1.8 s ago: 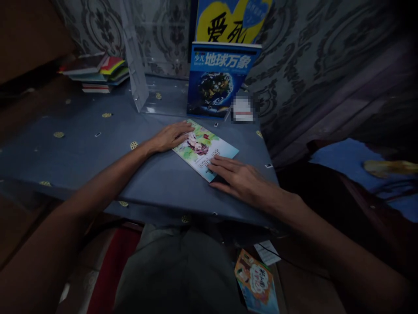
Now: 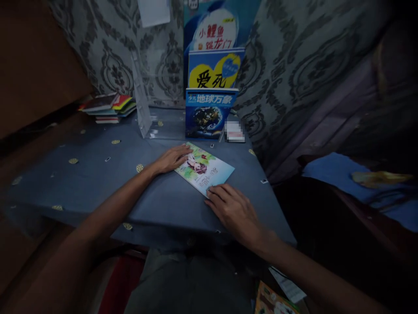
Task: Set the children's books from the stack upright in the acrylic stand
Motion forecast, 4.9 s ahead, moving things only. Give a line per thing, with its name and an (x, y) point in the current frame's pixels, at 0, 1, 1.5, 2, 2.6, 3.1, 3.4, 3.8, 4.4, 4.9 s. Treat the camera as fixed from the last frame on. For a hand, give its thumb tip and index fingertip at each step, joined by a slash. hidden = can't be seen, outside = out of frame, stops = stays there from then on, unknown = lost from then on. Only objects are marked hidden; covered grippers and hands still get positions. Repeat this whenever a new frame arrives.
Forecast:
light green book with girl on cover: (203, 170) (205, 162) (212, 174) (216, 175) (215, 174) (212, 173) (212, 173) (211, 170) (208, 169) (211, 164)
left hand: (189, 158)/(193, 152) (191, 155)/(192, 145) (197, 173)/(195, 166) (203, 161)/(203, 154) (203, 162)/(202, 152) (202, 161)/(202, 152) (198, 160)/(197, 151) (193, 157)/(195, 145) (197, 157)/(196, 154) (196, 152)/(197, 149)
right hand: (208, 198)/(204, 197) (234, 186)/(227, 184) (230, 158)/(228, 161) (209, 158)/(207, 151) (207, 161)/(215, 149) (209, 171)/(216, 157) (211, 179)/(216, 162) (211, 178)/(216, 162) (211, 179)/(215, 161) (224, 167)/(224, 154)

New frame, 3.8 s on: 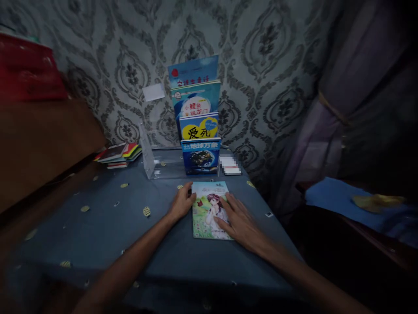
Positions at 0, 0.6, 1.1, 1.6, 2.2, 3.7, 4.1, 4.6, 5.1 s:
light green book with girl on cover: (212, 208) (208, 208) (209, 203) (209, 204) (205, 194) (199, 138) (198, 153) stops
left hand: (194, 195)/(194, 182) (197, 196)/(196, 193) (195, 191)/(196, 187) (193, 189)/(193, 190) (190, 184)/(192, 185) (183, 140)/(183, 140) (182, 150)/(182, 149) (185, 158)/(185, 155) (186, 159)/(186, 158)
right hand: (215, 217)/(216, 198) (214, 217)/(215, 197) (223, 204)/(222, 190) (221, 202)/(220, 194) (217, 192)/(216, 185) (213, 143)/(213, 136) (213, 159)/(211, 156) (216, 159)/(214, 146) (217, 157)/(212, 148)

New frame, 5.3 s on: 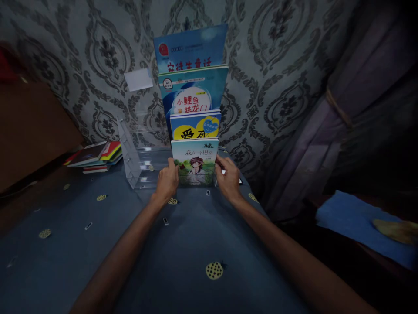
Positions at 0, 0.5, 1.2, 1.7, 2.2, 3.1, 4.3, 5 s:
left hand: (178, 166)/(178, 164) (177, 167)/(176, 165) (177, 167)/(175, 166) (177, 169)/(175, 167) (175, 170)/(175, 166) (174, 173)/(175, 166) stops
right hand: (216, 165)/(209, 154) (217, 165)/(210, 155) (218, 167)/(210, 155) (216, 169)/(211, 155) (224, 169)/(217, 156) (219, 172)/(212, 160) stops

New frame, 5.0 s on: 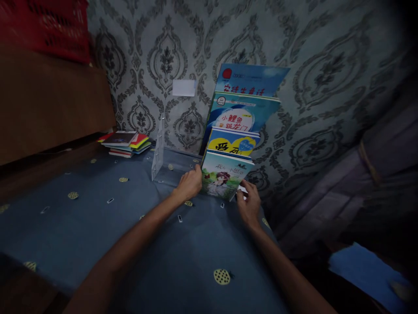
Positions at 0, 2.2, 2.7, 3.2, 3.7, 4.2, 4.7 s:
blue-purple book with dark brown back: (120, 139) hidden (113, 152) (122, 192) (147, 212) (180, 226) (212, 236)
right hand: (240, 190)/(236, 179) (230, 204)/(227, 196) (229, 205)/(225, 197) (229, 205)/(222, 199) (228, 207)/(221, 200) (231, 206)/(223, 198) (248, 199)/(241, 192)

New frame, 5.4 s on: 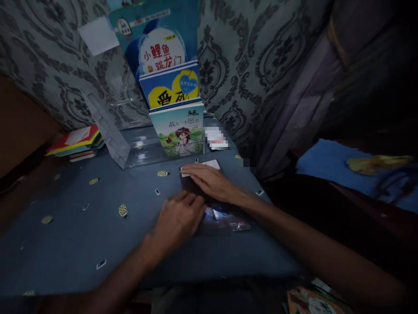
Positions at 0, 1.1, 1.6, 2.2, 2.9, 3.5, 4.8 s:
blue-purple book with dark brown back: (212, 197) (210, 196) (209, 196) (209, 196) (209, 196) (208, 198) (222, 203)
left hand: (205, 207)/(202, 206) (205, 187)/(214, 179) (213, 212)/(239, 213) (206, 210)/(217, 202) (184, 185)/(189, 173) (183, 184)/(187, 173) (182, 215)/(190, 204)
right hand: (192, 175)/(178, 173) (219, 164)/(208, 157) (215, 171)/(207, 159) (215, 172)/(206, 163) (201, 238)/(183, 229) (242, 249)/(225, 226) (257, 212)/(248, 194)

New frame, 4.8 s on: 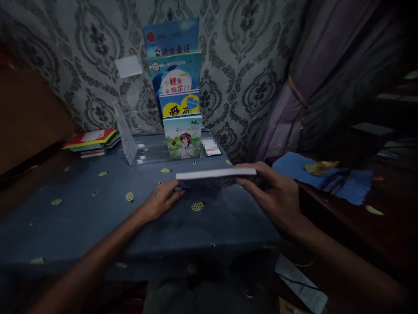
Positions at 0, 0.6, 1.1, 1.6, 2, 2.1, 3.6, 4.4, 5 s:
blue-purple book with dark brown back: (214, 178) (199, 172) (200, 182) stops
left hand: (184, 192)/(189, 187) (185, 177)/(180, 167) (182, 176)/(184, 173) (178, 173)/(183, 167) (181, 172)/(184, 166) (181, 172)/(183, 166) (207, 192)/(221, 195) (196, 189)/(204, 184) (196, 190)/(204, 184)
right hand: (235, 176)/(230, 168) (207, 163)/(207, 164) (205, 171)/(210, 171) (171, 172)/(171, 160) (193, 166)/(190, 159) (203, 161)/(198, 157) (206, 160)/(202, 155) (195, 215)/(181, 203) (218, 225)/(204, 208)

